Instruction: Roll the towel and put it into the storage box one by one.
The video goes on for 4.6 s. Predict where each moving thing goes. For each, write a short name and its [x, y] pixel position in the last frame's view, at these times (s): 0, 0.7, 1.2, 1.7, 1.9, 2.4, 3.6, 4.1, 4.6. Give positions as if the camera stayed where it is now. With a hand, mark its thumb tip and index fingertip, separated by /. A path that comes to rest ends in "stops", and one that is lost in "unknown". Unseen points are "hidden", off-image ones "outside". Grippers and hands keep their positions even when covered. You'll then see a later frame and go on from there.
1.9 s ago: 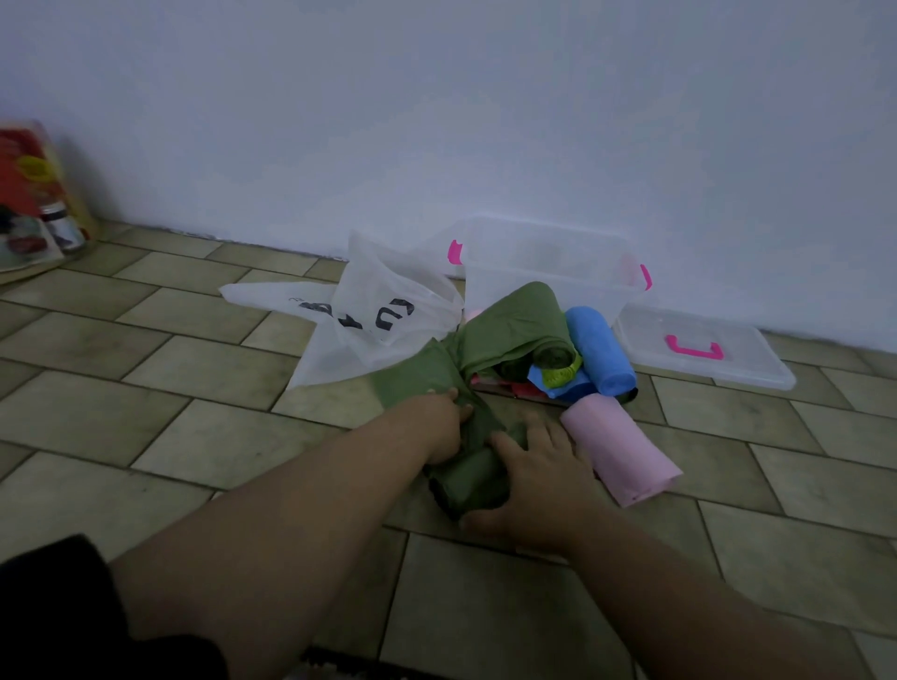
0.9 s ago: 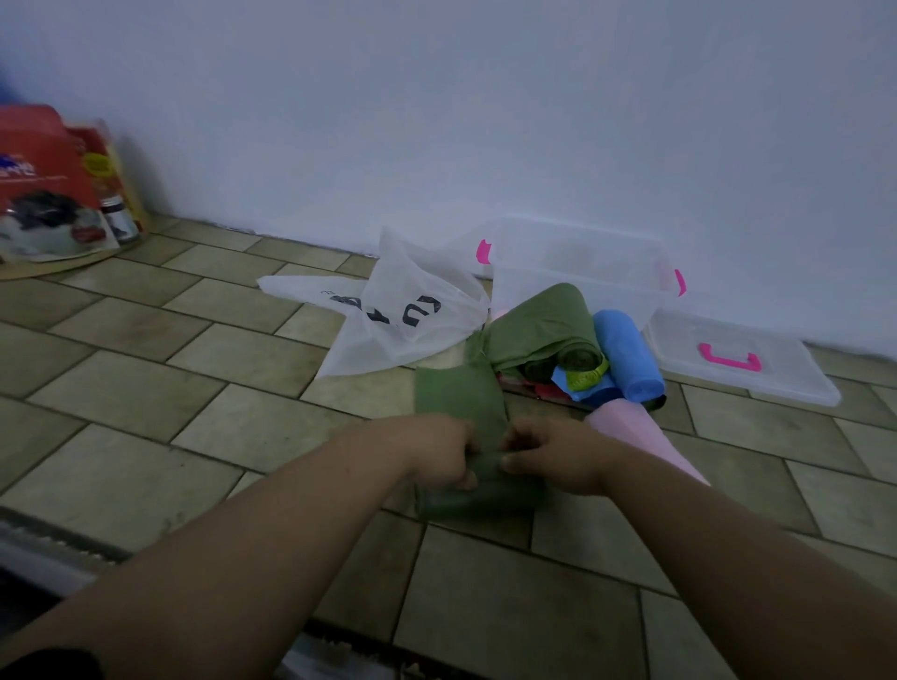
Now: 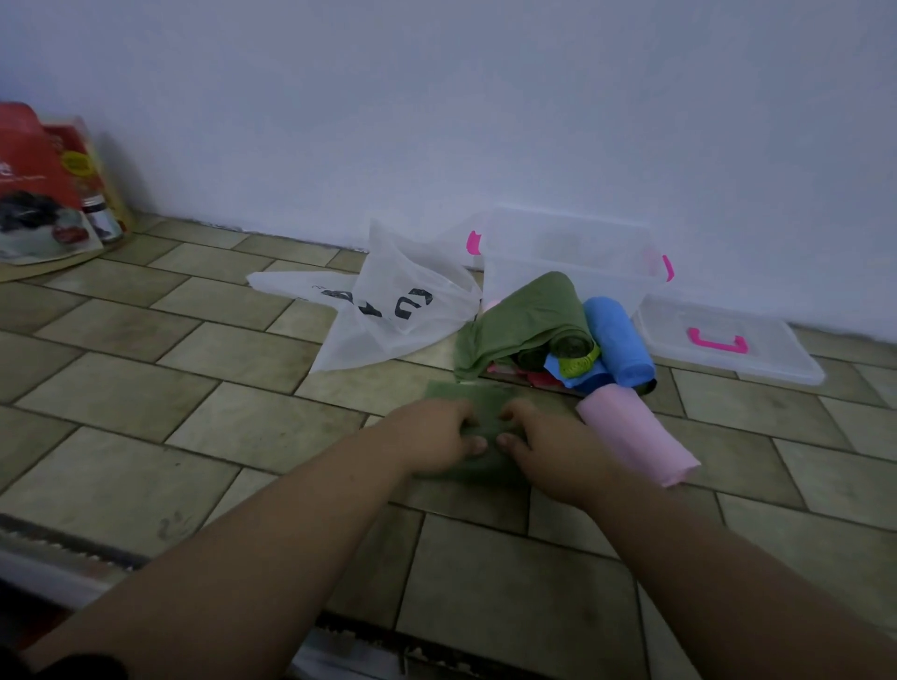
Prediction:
dark green towel: [489, 442] [474, 408] [475, 430] [517, 274] [567, 182] [507, 249] stops
dark green towel: [533, 321] [533, 321] [533, 321] [533, 321] [533, 321] [533, 321] [525, 277] [472, 396] [473, 430]
left hand: [486, 441]/[470, 422] [461, 395]/[442, 352] [488, 400]/[480, 416] [516, 226]/[514, 250] [517, 219]/[483, 215] [509, 252]/[481, 228] [533, 249]/[544, 284] [447, 296]/[421, 264] [477, 406]/[483, 399]
right hand: [498, 431]/[497, 420] [486, 424]/[493, 402] [484, 440]/[493, 456] [528, 271]/[514, 267] [573, 184]/[573, 185] [517, 268]/[517, 273] [513, 306]/[542, 285] [495, 438]/[479, 399] [447, 462]/[477, 418]

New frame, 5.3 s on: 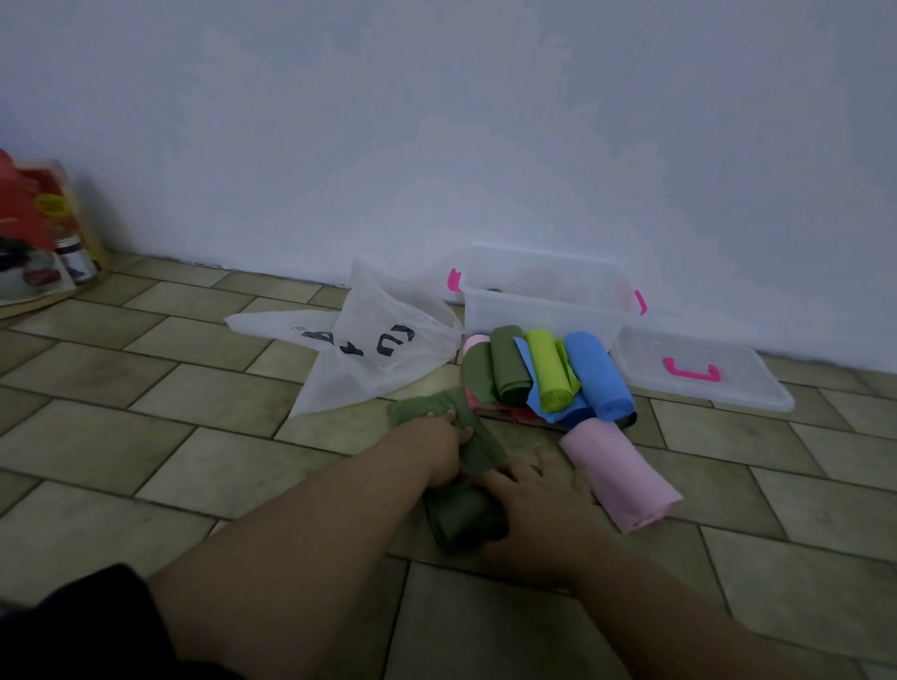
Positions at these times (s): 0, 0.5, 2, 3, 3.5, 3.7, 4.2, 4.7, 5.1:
dark green towel: [465, 491] [457, 498] [466, 481] [501, 421] [546, 291] [513, 299] [516, 292] stops
pink towel: [619, 472] [619, 472] [619, 472] [619, 472] [619, 472] [619, 472] [619, 472] [596, 459] [486, 501]
left hand: [464, 464]/[472, 421] [478, 488]/[471, 442] [462, 496]/[460, 455] [511, 365]/[475, 353] [492, 284]/[473, 266] [494, 284]/[468, 263] [499, 281]/[475, 257] [531, 464]/[535, 480] [489, 457]/[480, 469]
right hand: [472, 539]/[468, 471] [491, 506]/[465, 476] [470, 477]/[481, 469] [494, 392]/[482, 393] [542, 288]/[552, 293] [525, 308]/[530, 312] [536, 269]/[531, 264] [591, 470]/[611, 442] [505, 513]/[483, 463]

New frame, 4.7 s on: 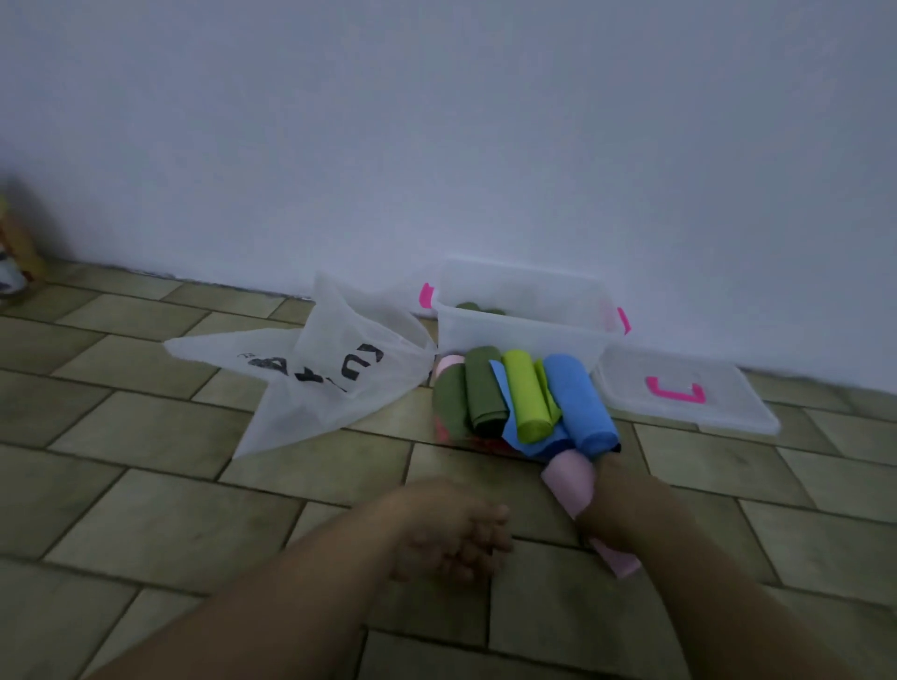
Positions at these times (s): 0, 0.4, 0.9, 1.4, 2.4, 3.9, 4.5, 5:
pink towel: [577, 494] [458, 547] [469, 510] [465, 517] [478, 532] [475, 511] [476, 516] [487, 467]
left hand: [507, 512]/[511, 530] [460, 503]/[451, 513] [469, 522]/[441, 439] [459, 505]/[449, 468] [495, 536]/[466, 488] [471, 480]/[461, 474] [469, 489]/[474, 461] [465, 489]/[498, 444]
right hand: [573, 511]/[593, 476] [477, 569]/[453, 511] [433, 576]/[498, 463] [428, 566]/[488, 465] [435, 595]/[501, 478] [473, 480]/[489, 488] [451, 528]/[456, 470] [484, 501]/[498, 460]

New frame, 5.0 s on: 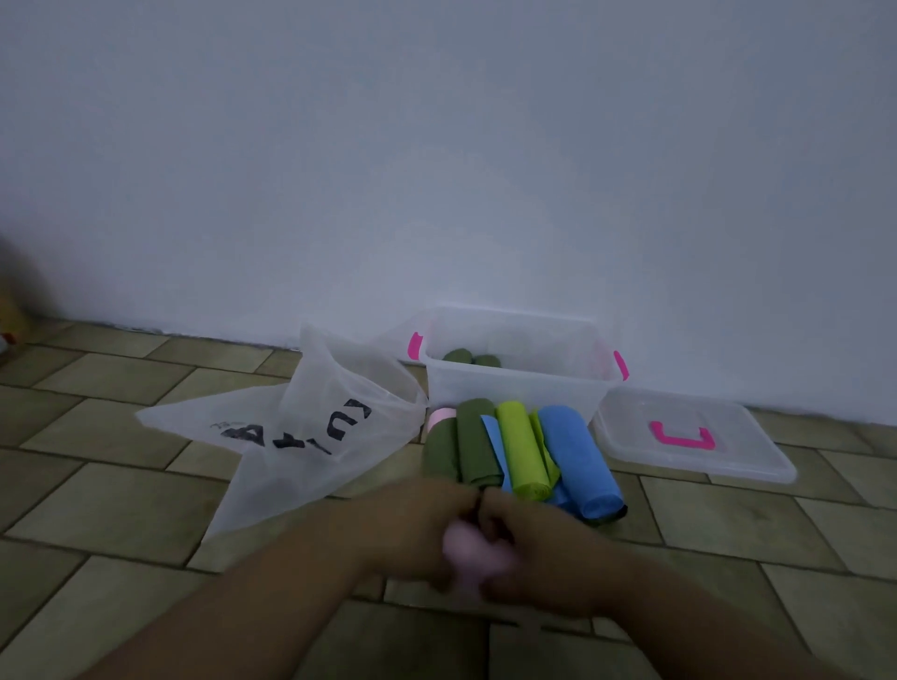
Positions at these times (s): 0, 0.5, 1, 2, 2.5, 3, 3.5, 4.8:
pink towel: [476, 555] [545, 359] [509, 371] stops
blue towel: [580, 461] hidden hidden [606, 497] [452, 616] [462, 634] [462, 604] [460, 580]
left hand: [456, 573]/[492, 517] [479, 359]/[442, 321] [478, 360]/[446, 322] [514, 555]/[508, 533] [433, 510]/[450, 520] [438, 620]/[418, 646] [454, 573]/[440, 577] [458, 570]/[478, 495]
right hand: [476, 590]/[489, 542] [541, 365]/[558, 351] [517, 380]/[524, 378] [593, 506]/[607, 505] [498, 618]/[459, 563] [506, 642]/[476, 596] [477, 626]/[470, 564] [455, 590]/[442, 533]

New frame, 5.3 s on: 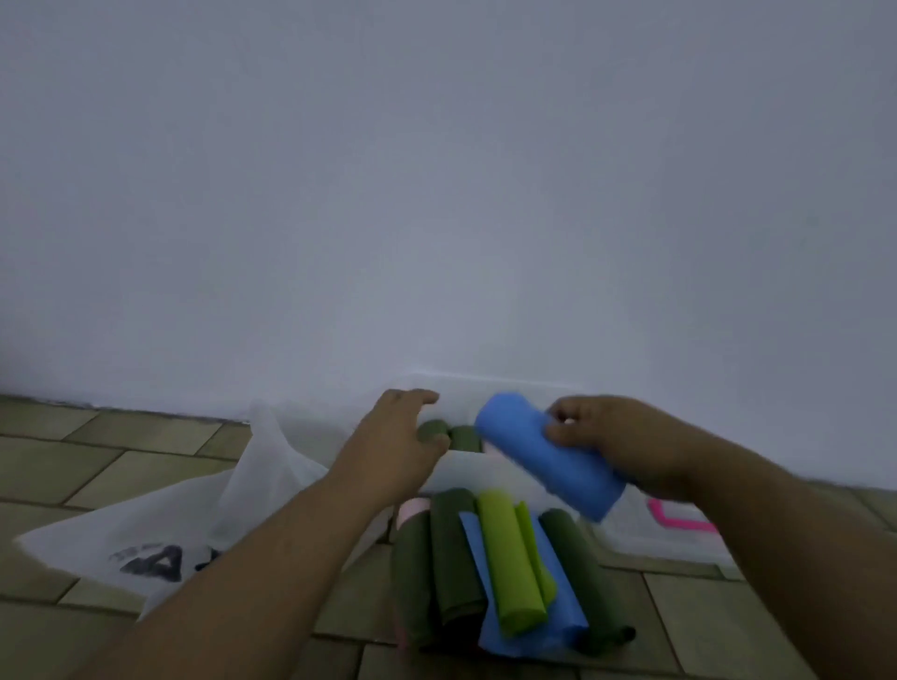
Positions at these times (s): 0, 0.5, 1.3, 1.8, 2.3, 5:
blue towel: [548, 454] [521, 446] stops
dark green towel: [586, 578] [586, 578] [575, 566] outside outside hidden
left hand: [447, 429]/[439, 387] [469, 442]/[431, 395] [465, 448]/[431, 398] outside outside [474, 441]/[427, 393]
right hand: [539, 431]/[537, 441] [530, 459]/[533, 449] [569, 579]/[587, 547] outside outside [535, 435]/[533, 415]

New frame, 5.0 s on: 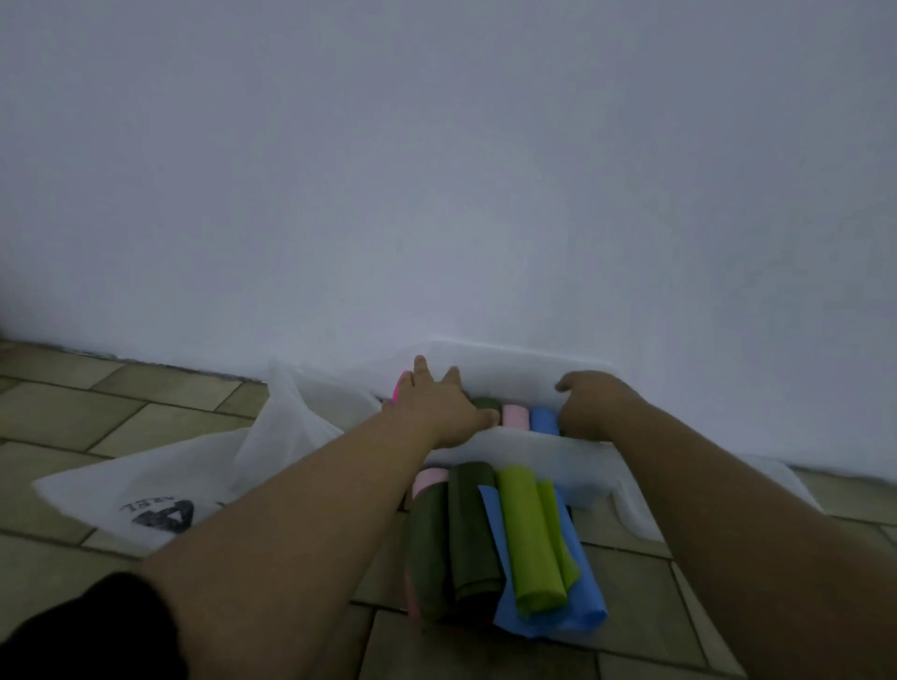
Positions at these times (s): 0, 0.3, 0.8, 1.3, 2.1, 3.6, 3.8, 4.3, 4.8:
lime green towel: [534, 538] [524, 523] outside outside outside outside outside outside outside
blue towel: [572, 603] [572, 603] outside outside [593, 672] stops
left hand: [497, 413]/[449, 360] [493, 508]/[482, 456] outside/[451, 606] outside outside outside outside outside outside/[387, 671]
right hand: [562, 410]/[560, 389] [502, 550]/[528, 517] outside outside outside outside outside outside outside

